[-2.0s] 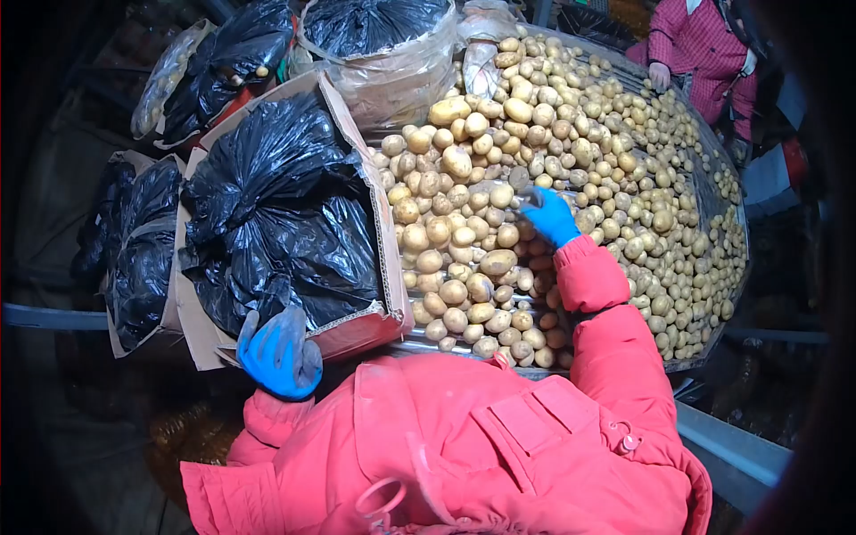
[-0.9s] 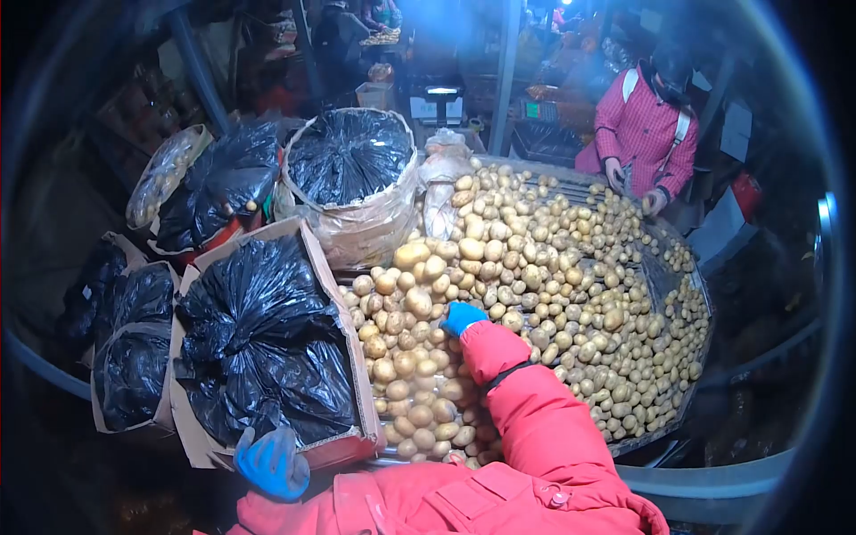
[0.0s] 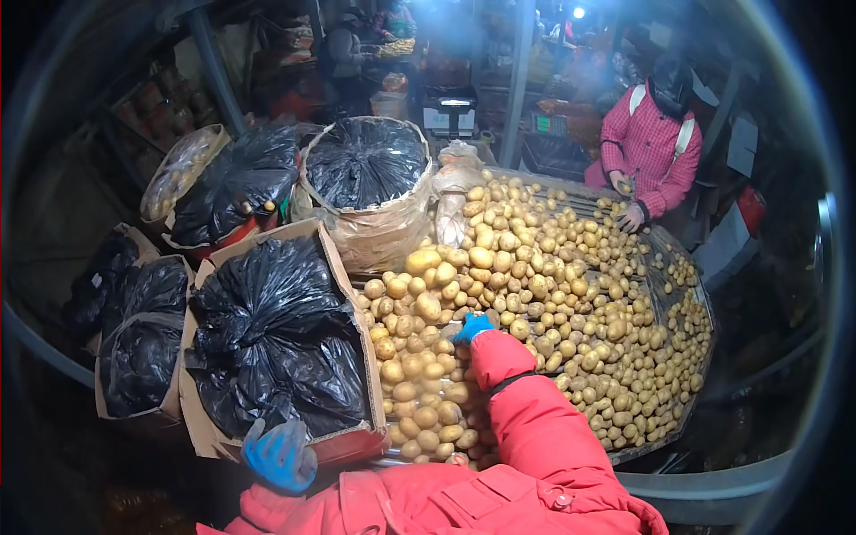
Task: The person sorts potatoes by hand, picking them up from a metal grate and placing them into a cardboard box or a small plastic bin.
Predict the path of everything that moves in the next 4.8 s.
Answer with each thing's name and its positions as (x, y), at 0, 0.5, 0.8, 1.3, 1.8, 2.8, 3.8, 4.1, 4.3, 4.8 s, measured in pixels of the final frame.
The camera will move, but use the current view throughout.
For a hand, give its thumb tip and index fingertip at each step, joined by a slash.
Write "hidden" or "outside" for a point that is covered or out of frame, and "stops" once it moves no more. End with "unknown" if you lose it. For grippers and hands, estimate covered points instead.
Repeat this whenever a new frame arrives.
small brownish potato: hidden hidden hidden hidden (462, 339) (547, 477) hidden hidden hidden hidden
left hand: (308, 449)/(298, 427) (308, 447)/(300, 427) (308, 449)/(299, 427) (309, 448)/(299, 425) (307, 448)/(298, 425) (310, 470)/(305, 448) (308, 463)/(304, 445) (309, 460)/(305, 437) (309, 457)/(304, 434) (313, 454)/(306, 433)
right hand: (447, 344)/(463, 319) (451, 347)/(468, 321) (452, 349)/(467, 328) (453, 348)/(452, 328) (454, 348)/(462, 331) (553, 482)/(540, 482) (518, 454)/(510, 449) (498, 397)/(505, 386) (440, 404)/(449, 383) (511, 384)/(517, 376)

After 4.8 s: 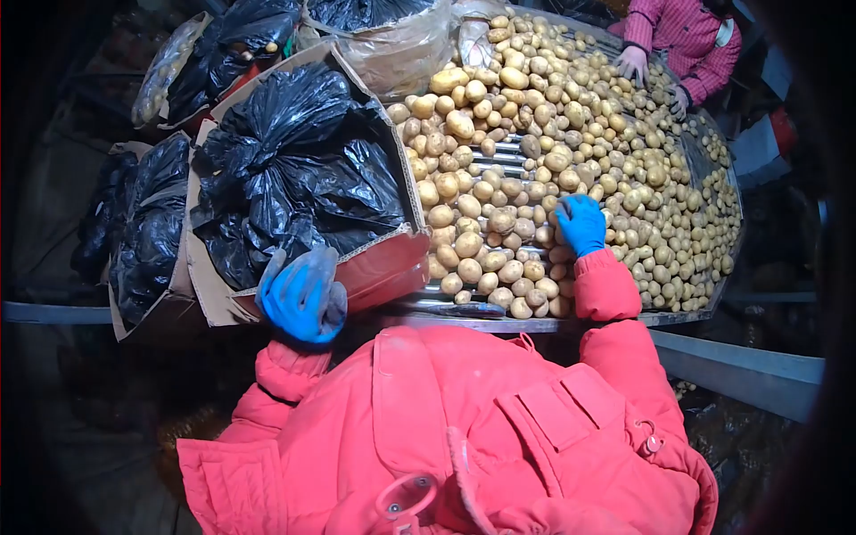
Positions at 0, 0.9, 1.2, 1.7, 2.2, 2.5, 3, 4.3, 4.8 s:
round yellow potato: (558, 217) (543, 217) (468, 244) (474, 275) stops
pair of yellow potatoes: hidden hidden hidden hidden (594, 235) (552, 257) (583, 356) hidden hidden
small round potato: hidden hidden hidden hidden hidden hidden hidden (551, 245) (503, 248)
right hand: (555, 210)/(561, 202) (549, 193)/(534, 191) (471, 254)/(469, 230) (478, 255)/(479, 246) (588, 214)/(588, 209) (545, 245)/(559, 239) (582, 350)/(572, 344) (552, 220)/(538, 219) (505, 264)/(498, 250)

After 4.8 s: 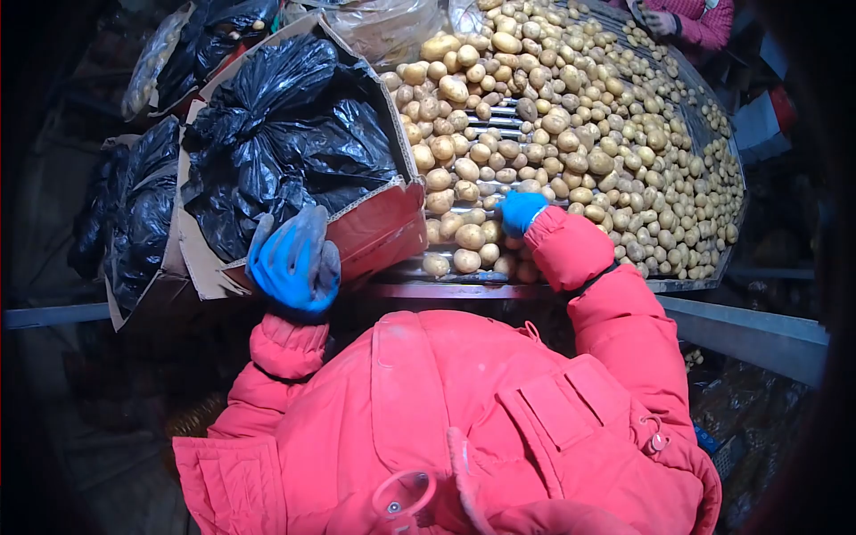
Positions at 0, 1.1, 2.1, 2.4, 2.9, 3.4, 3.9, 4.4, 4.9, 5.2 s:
oval yellow potato: hidden hidden (497, 263) (503, 227) (472, 219) (483, 218) hidden hidden hidden hidden
oval yellow potato: hidden hidden hidden hidden hidden hidden hidden hidden (444, 177) (478, 175)
right hand: (506, 227)/(498, 214) (503, 239)/(496, 210) (498, 261)/(501, 238) (496, 234)/(508, 218) (474, 236)/(462, 212) (474, 234)/(470, 210) (453, 234)/(444, 217) (471, 223)/(464, 210) (449, 182)/(441, 175) (483, 193)/(488, 190)

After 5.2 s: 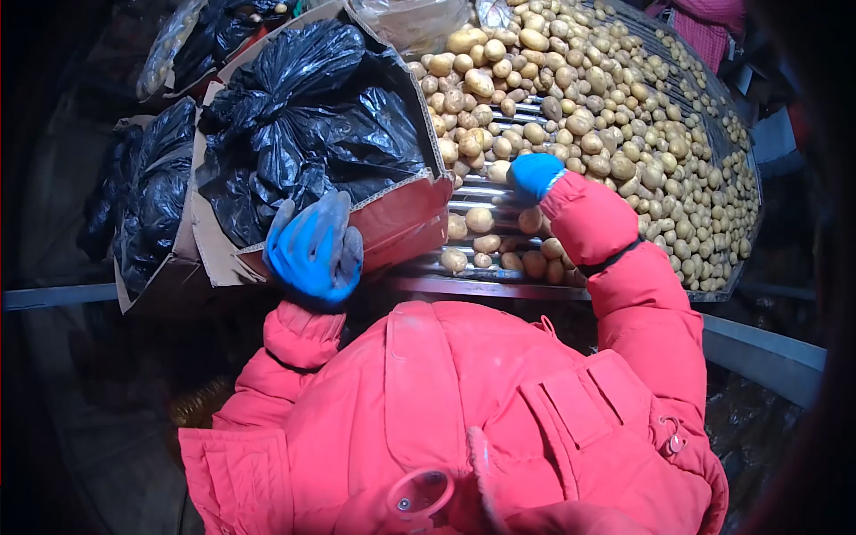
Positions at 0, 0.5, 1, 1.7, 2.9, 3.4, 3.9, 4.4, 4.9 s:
round yellow potato: (479, 219) (475, 223) (596, 340) hidden hidden hidden hidden hidden hidden
right hand: (506, 191)/(511, 187) (471, 222)/(479, 209) (586, 353)/(588, 336) (501, 251)/(501, 233) (463, 175)/(460, 158) (481, 179)/(473, 169) (471, 166)/(472, 162) (516, 140)/(499, 136) (462, 124)/(471, 110)

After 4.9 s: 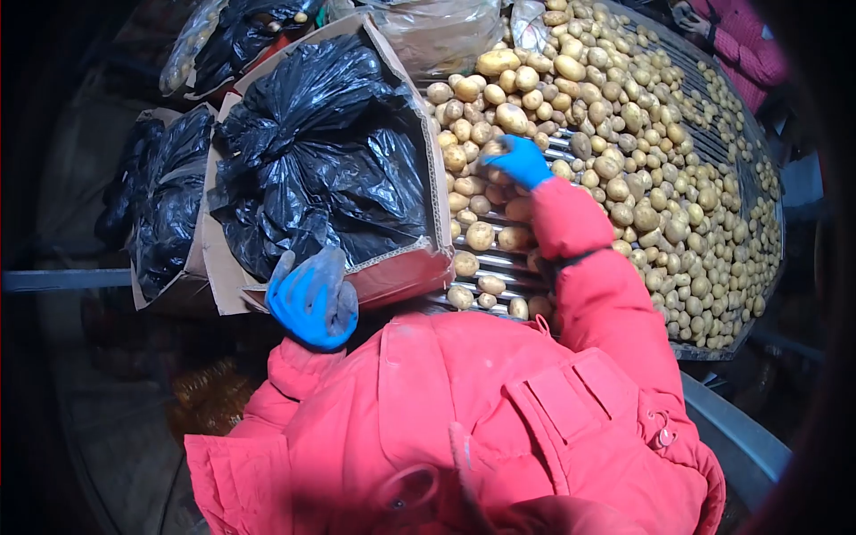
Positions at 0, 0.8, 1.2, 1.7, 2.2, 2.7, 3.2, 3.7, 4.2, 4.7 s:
few small potatoes: hidden (470, 214) (468, 212) (468, 212) (477, 225) (591, 334) hidden hidden hidden hidden
left hand: (347, 280)/(337, 254) (348, 282)/(336, 254) (346, 282)/(339, 251) (351, 290)/(341, 260) (352, 300)/(343, 270) (350, 310)/(344, 283) (352, 313)/(347, 287) (288, 306)/(264, 273) (301, 262)/(289, 231) (301, 262)/(296, 229)
right hand: (483, 159)/(495, 141) (468, 218)/(470, 209) (468, 210)/(471, 207) (470, 211)/(470, 205) (473, 240)/(471, 226) (604, 337)/(600, 318) (609, 376)/(609, 373) (582, 319)/(584, 297) (483, 262)/(472, 247) (473, 275)/(468, 258)

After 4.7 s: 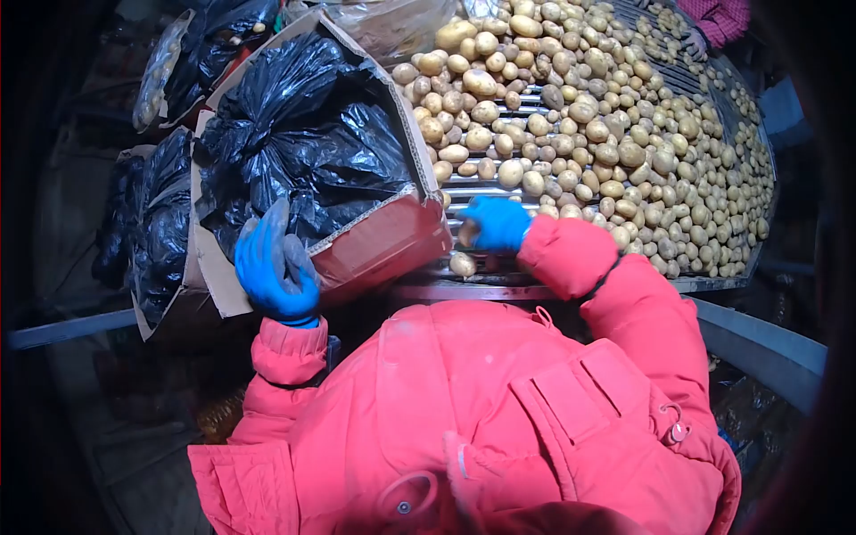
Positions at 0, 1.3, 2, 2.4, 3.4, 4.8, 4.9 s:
handful of yellow potatoes: (468, 233) (598, 199) (648, 379) hidden hidden hidden hidden
left hand: (291, 237)/(282, 208) (295, 253)/(286, 222) (440, 243)/(457, 206) (432, 252)/(448, 212) (350, 222)/(350, 189) (350, 213)/(347, 179) (349, 211)/(347, 176)
right hand: (471, 238)/(462, 223) (597, 175)/(592, 171) (670, 391)/(661, 364) (644, 373)/(637, 361) (607, 215)/(606, 198) (571, 113)/(573, 110) (568, 126)/(572, 117)

